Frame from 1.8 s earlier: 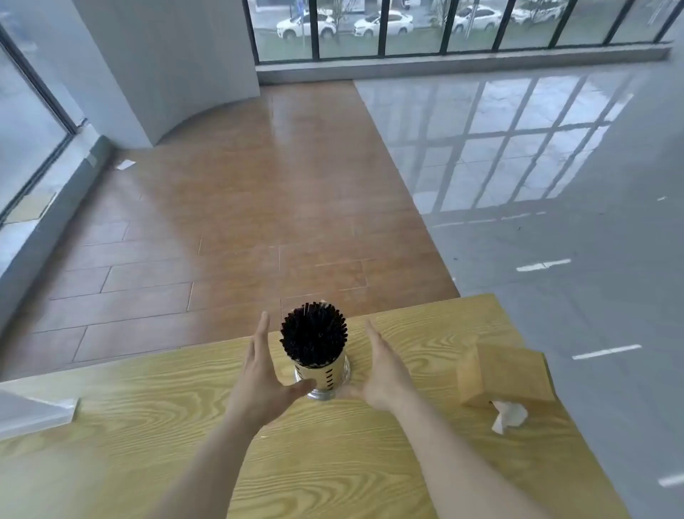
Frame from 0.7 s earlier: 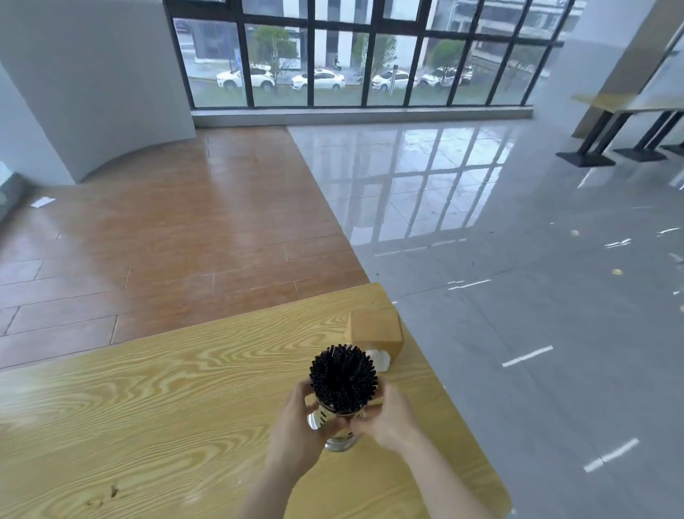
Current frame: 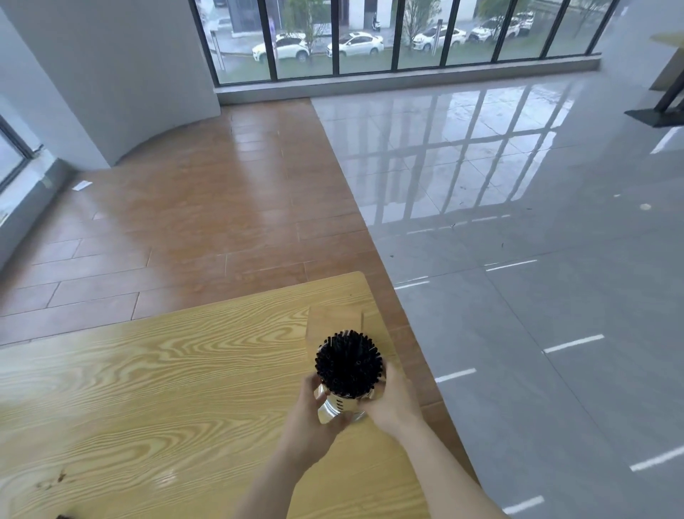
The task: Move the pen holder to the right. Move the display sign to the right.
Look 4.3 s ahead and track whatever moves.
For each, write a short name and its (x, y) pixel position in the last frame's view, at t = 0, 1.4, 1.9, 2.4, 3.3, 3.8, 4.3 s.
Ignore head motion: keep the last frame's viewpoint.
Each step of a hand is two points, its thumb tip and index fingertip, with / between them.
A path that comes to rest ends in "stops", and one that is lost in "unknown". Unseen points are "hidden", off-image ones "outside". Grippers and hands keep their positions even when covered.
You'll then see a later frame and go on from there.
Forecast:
metal pen holder with black sticks: (347, 375) hidden hidden hidden (351, 352) stops
white acrylic display sign: outside outside outside outside (307, 419) (347, 412) (348, 410)
left hand: (355, 416)/(327, 372) outside outside outside (222, 511)/(195, 443) outside/(268, 448) outside/(233, 448)
right hand: (352, 405)/(369, 360) outside outside outside (330, 463)/(366, 410) (388, 458)/(420, 399) (371, 482)/(396, 442)

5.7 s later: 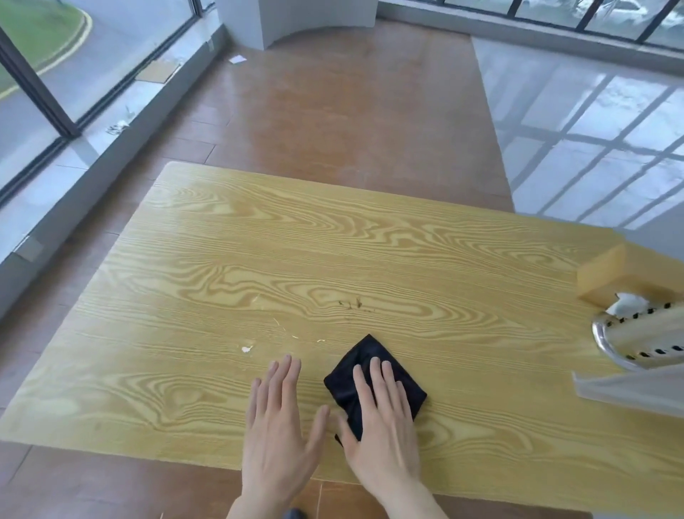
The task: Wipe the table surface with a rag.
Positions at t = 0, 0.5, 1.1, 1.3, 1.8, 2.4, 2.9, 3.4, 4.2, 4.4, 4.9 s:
dark rag: (373, 385) (379, 376) (343, 293) (343, 298) (366, 317) (349, 279) (265, 295) (295, 319) (272, 307) (258, 312) (330, 339)
left hand: (328, 406)/(297, 358) (304, 352)/(269, 323) (295, 339)/(252, 318) (295, 339)/(252, 318) (296, 349)/(253, 328) (282, 339)/(238, 318) (231, 324)/(195, 312) (238, 324)/(199, 312) (231, 327)/(200, 311) (232, 325)/(201, 306) (247, 325)/(208, 305)
right hand: (336, 410)/(360, 364) (352, 368)/(364, 333) (323, 287)/(323, 266) (322, 300)/(324, 272) (345, 312)/(346, 286) (330, 270)/(330, 255) (242, 283)/(233, 275) (270, 328)/(263, 300) (241, 302)/(253, 273) (229, 319)/(231, 287) (304, 340)/(305, 310)

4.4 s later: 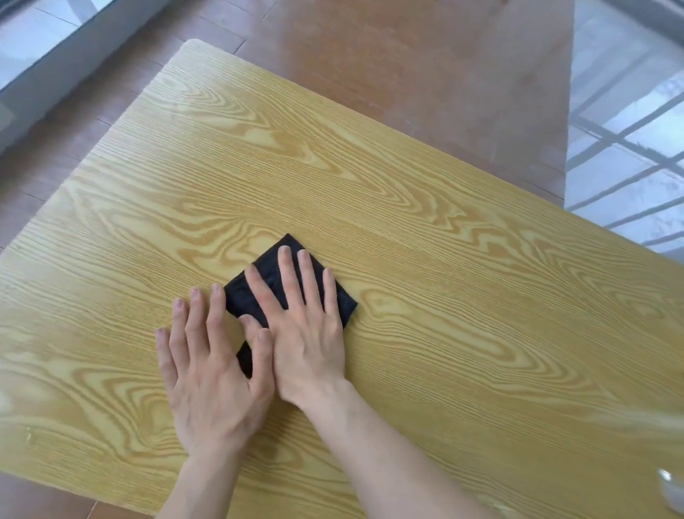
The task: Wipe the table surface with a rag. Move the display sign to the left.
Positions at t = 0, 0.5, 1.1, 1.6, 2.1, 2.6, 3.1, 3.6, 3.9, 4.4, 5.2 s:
white acrylic display sign: (672, 490) (672, 490) (672, 490) (672, 490) (672, 490) (672, 490) (674, 451) (653, 433) (612, 364) (443, 193) (271, 79)
dark rag: (287, 303) (373, 360) (415, 362) (408, 369) (404, 347) stops
left hand: (255, 330)/(212, 288) (277, 335)/(223, 289) (289, 342)/(234, 293) (352, 449)/(307, 356) outside/(641, 496) outside outside outside outside (421, 237)/(430, 112) (142, 3)/outside
right hand: (249, 313)/(259, 265) (350, 367)/(357, 322) (390, 371)/(405, 328) (420, 434)/(442, 372) outside outside outside outside outside (658, 254)/(651, 215) (299, 21)/(290, 11)

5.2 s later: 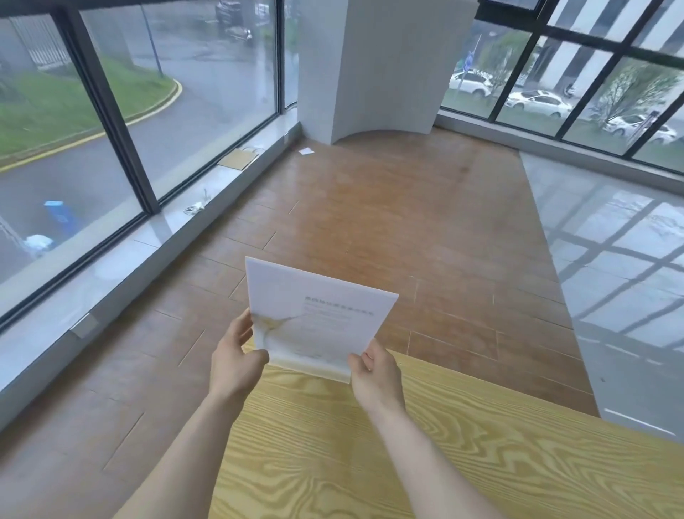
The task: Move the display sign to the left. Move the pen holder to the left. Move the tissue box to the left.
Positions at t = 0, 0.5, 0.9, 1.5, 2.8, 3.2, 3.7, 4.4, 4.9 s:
metal pen holder with black sticks: outside outside outside outside outside (659, 475) (629, 433) (639, 440) (639, 440)
white acrylic display sign: (315, 320) (300, 320) (290, 341) (290, 341) (290, 341) (290, 341) (290, 341) hidden hidden
left hand: (261, 363)/(260, 309) (267, 363)/(237, 316) (378, 434)/(350, 396) outside outside outside/(659, 456) (651, 469)/(613, 410) outside outside
right hand: (354, 361)/(347, 351) (355, 363)/(372, 341) (451, 444)/(473, 408) outside outside outside (650, 468)/(657, 437) outside outside

